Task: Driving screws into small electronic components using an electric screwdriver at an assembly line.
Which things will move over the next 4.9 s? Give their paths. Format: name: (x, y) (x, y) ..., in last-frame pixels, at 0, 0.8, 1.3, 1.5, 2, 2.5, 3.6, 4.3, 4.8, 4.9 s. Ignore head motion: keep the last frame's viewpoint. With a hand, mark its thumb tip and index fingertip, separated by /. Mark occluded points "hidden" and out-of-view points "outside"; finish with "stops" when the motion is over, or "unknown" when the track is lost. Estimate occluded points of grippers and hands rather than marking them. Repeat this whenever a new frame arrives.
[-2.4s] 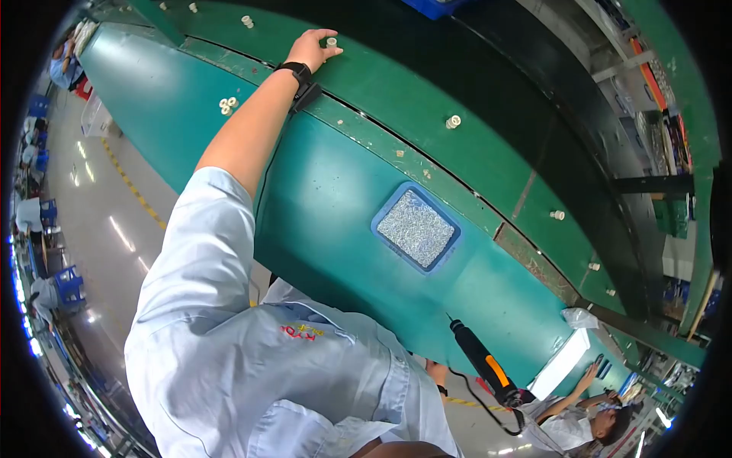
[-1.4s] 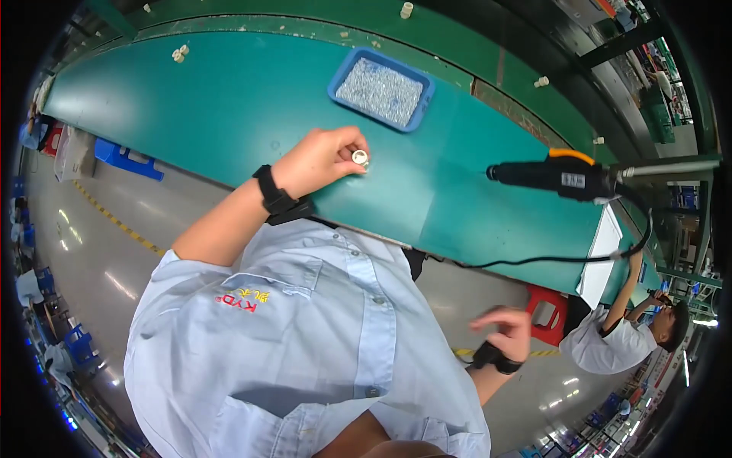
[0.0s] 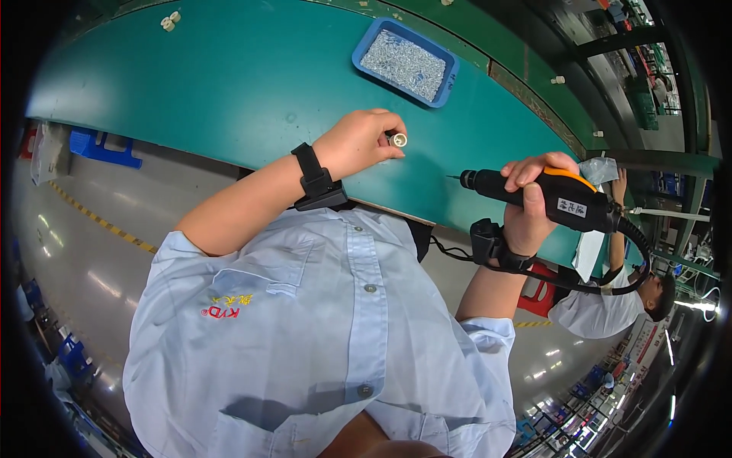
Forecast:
black and orange electric screwdriver: (547, 196) (559, 186) (563, 198) (569, 194) (567, 219) (560, 217) (557, 197) (516, 144) (500, 124) (500, 121)
small cream cylindrical socket: (398, 140) (417, 159) (417, 159) (417, 159) hidden hidden (418, 161) stops
tiny silver screw: hidden hidden hidden hidden (448, 182) (455, 164) (456, 150) hidden hidden hidden
left hand: (400, 158)/(401, 139) (425, 73)/(424, 64) (434, 68)/(434, 61) (449, 75)/(447, 70) (439, 177)/(442, 170) (445, 188)/(453, 170) (417, 173)/(425, 150) (416, 168)/(420, 158) (410, 169)/(417, 157) (410, 168)/(419, 156)
right hand: (531, 190)/(549, 154) (568, 174)/(577, 152) (575, 213)/(588, 171) (586, 212)/(594, 166) (617, 256)/(609, 209) (601, 251)/(595, 199) (594, 219)/(583, 172) (525, 143)/(508, 118) (504, 118)/(490, 108) (504, 114)/(489, 105)

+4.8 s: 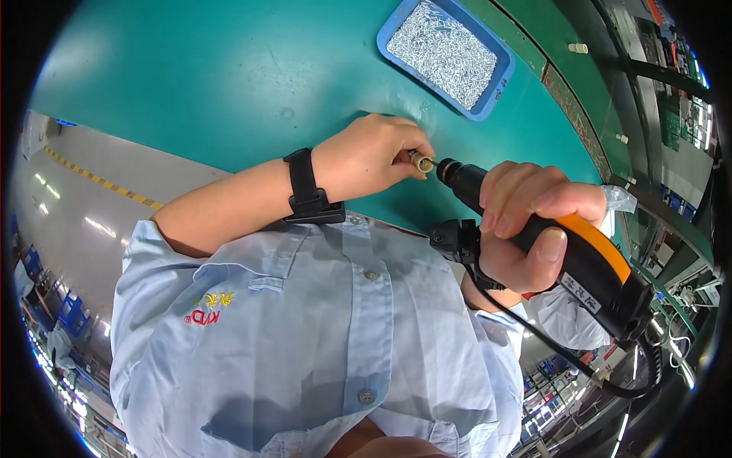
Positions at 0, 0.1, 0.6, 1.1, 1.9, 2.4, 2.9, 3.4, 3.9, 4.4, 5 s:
black and orange electric screwdriver: (551, 240) (553, 236) (549, 231) (525, 228) (502, 239) (479, 243) (551, 285) (529, 283) (523, 283) (524, 279) (538, 294)
small cream cylindrical socket: (423, 164) (424, 162) (416, 161) (408, 162) (392, 161) (378, 163) (369, 162) (363, 164) stops
left hand: (416, 171)/(426, 159) (415, 170)/(429, 157) (411, 171)/(421, 157) (400, 171)/(408, 157) (386, 171)/(391, 158) (371, 175)/(378, 159) (370, 175)/(364, 152) (392, 60)/(390, 40) (409, 43)/(409, 31) (409, 26)/(399, 24) (400, 130)/(415, 118)
right hand: (560, 255)/(548, 201) (564, 248)/(549, 195) (576, 342)/(589, 179) (557, 290)/(538, 195) (535, 289)/(511, 196) (508, 301)/(486, 205) (593, 363)/(614, 291) (551, 315)/(554, 254) (542, 306)/(544, 251) (541, 294)/(542, 239) (554, 344)/(570, 276)

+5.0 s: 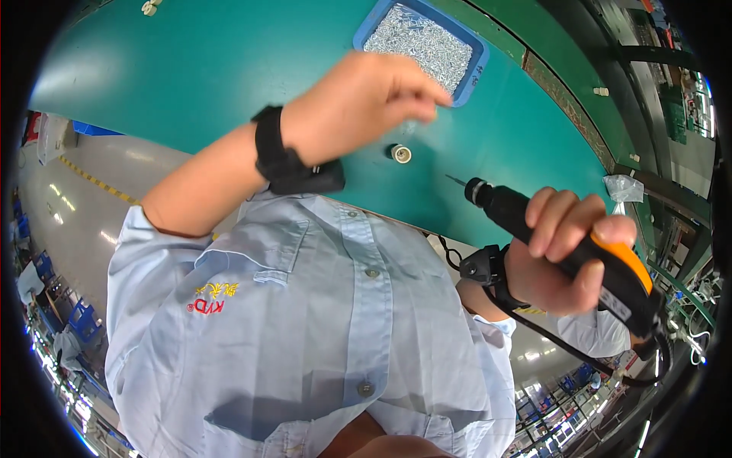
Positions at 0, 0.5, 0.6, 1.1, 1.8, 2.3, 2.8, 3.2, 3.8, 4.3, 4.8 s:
black and orange electric screwdriver: (572, 247) (561, 247) (559, 247) (546, 246) (511, 230) (497, 214) (505, 186) (565, 238) (558, 248) (560, 245) (567, 228)
small cream cylindrical socket: (400, 153) (401, 154) (402, 155) (403, 156) (400, 159) (394, 157) (390, 149) outside outside stops
small cream cylindrical socket: hidden hidden hidden hidden hidden hidden hidden hidden outside outside (404, 139)
tiny silver screw: hidden (419, 186) (419, 185) (412, 162) hidden hidden hidden hidden hidden hidden hidden
left hand: (425, 114)/(438, 104) (402, 189)/(406, 180) (402, 188)/(407, 180) (401, 171)/(411, 151) (405, 174)/(405, 159) (405, 177)/(405, 162) (404, 174)/(404, 158) outside outside outside (414, 157)/(421, 148)

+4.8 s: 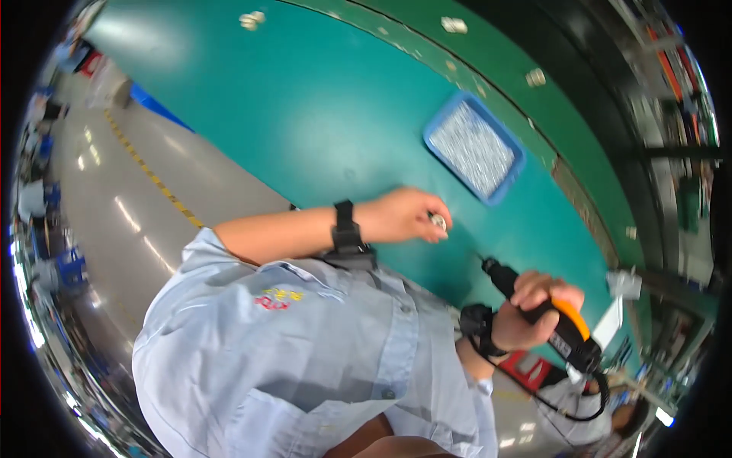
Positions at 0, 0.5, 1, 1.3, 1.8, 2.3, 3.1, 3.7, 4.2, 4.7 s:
black and orange electric screwdriver: (544, 313) (543, 318) (542, 324) (542, 320) (540, 322) (544, 304) (527, 323) (533, 308) (526, 287) (519, 270)
small cream cylindrical socket: (438, 221) (446, 226) (447, 227) (447, 227) (447, 227) (447, 227) (447, 227) (443, 227) (448, 230) (448, 233)
tiny silver screw: hidden hidden hidden hidden hidden hidden (441, 256) (454, 236) hidden hidden
left hand: (442, 237)/(448, 231) (448, 220)/(450, 208) (475, 158)/(476, 151) (486, 146)/(485, 137) (485, 147)/(485, 143) (493, 172)/(494, 169) (433, 257)/(433, 249) (443, 236)/(454, 222) (446, 241)/(455, 230) (444, 243)/(454, 230)
right hand: (557, 322)/(559, 289) (551, 326)/(554, 293) (549, 332)/(553, 299) (552, 330)/(555, 296) (550, 331)/(553, 296) (550, 306)/(555, 270) (554, 374)/(552, 323) (560, 359)/(560, 290) (543, 329)/(539, 263) (534, 293)/(521, 246)

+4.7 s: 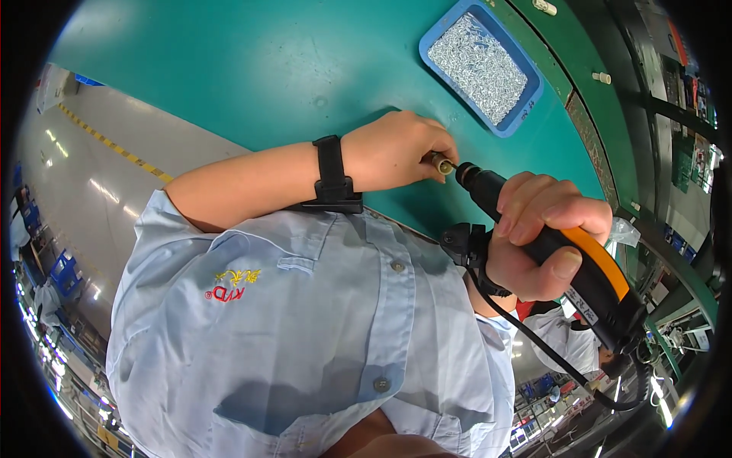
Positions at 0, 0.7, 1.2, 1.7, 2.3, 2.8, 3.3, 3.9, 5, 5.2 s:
black and orange electric screwdriver: (556, 250) (563, 289) (565, 288) (555, 308) (564, 302) (564, 286) (554, 267) (559, 252) (587, 281) (578, 267)
tiny silver screw: hidden hidden hidden (449, 192) (478, 203) (477, 192) hidden hidden hidden hidden
left hand: (438, 177)/(450, 161) (464, 73)/(473, 61) (495, 56)/(500, 49) (444, 189)/(443, 177) (447, 182)/(459, 161) (439, 174)/(452, 156) (436, 174)/(450, 159) unknown
right hand: (574, 287)/(558, 213) (587, 323)/(591, 272) (587, 323)/(592, 273) (574, 380)/(593, 323) (576, 367)/(594, 295) (585, 340)/(592, 271) (563, 303)/(561, 231) (567, 261)/(555, 197) (622, 305)/(628, 244) (600, 290)/(598, 236)

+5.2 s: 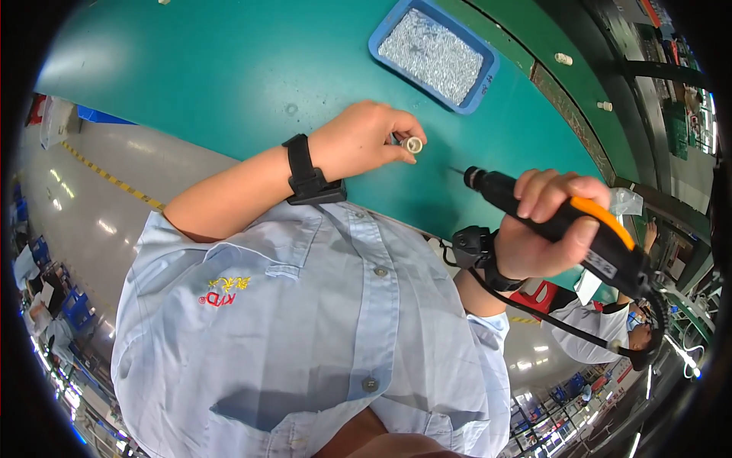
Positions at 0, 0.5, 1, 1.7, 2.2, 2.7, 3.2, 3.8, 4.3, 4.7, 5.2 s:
black and orange electric screwdriver: (563, 224) (548, 255) (544, 260) (545, 258) (551, 250) (561, 280) (564, 271) (554, 293) (557, 290) (558, 271) (532, 220)
small cream cylindrical socket: (413, 144) outside outside outside hidden hidden hidden hidden hidden hidden hidden
small cream cylindrical socket: hidden outside outside outside (403, 152) (401, 148) (401, 148) (404, 149) (406, 149) stops
tiny silver screw: hidden hidden hidden hidden hidden hidden hidden (420, 181) (403, 190) (417, 165) hidden
left hand: (411, 159)/(418, 145) outside outside outside (403, 168)/(414, 149) (430, 76)/(433, 62) (440, 52)/(449, 47) (411, 186)/(415, 178) (408, 196)/(421, 183) (402, 167)/(418, 148) (408, 163)/(417, 148)
right hand: (594, 243)/(578, 187) (556, 255)/(550, 219) (552, 264)/(546, 231) (554, 252)/(548, 225) (556, 243)/(547, 206) (570, 278)/(567, 236) (584, 274)/(578, 225) (587, 381)/(608, 299) (590, 365)/(598, 268) (599, 343)/(604, 245) (568, 262)/(548, 165)

